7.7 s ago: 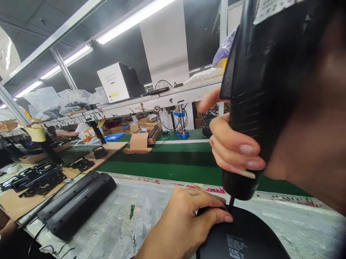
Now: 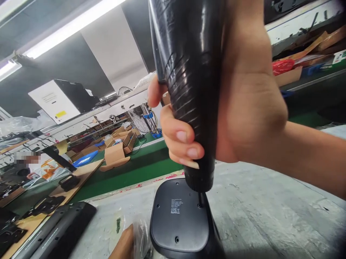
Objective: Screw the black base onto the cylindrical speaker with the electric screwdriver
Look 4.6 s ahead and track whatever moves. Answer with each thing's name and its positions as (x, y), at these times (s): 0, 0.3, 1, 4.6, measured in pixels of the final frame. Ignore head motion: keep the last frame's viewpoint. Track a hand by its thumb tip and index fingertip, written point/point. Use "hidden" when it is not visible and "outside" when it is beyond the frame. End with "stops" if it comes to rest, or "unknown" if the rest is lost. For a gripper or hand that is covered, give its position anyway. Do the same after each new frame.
black electric screwdriver: (192, 76) (182, 68) (156, 81) hidden
right hand: (207, 26)/(179, 113) outside/(152, 115) (171, 37)/(134, 112) unknown

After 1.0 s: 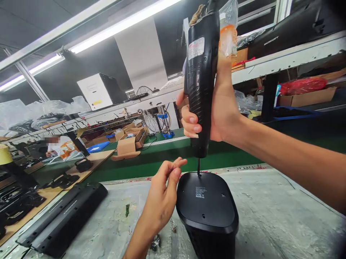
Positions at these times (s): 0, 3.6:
left hand: (180, 167)/(181, 178) (206, 250)/(203, 198)

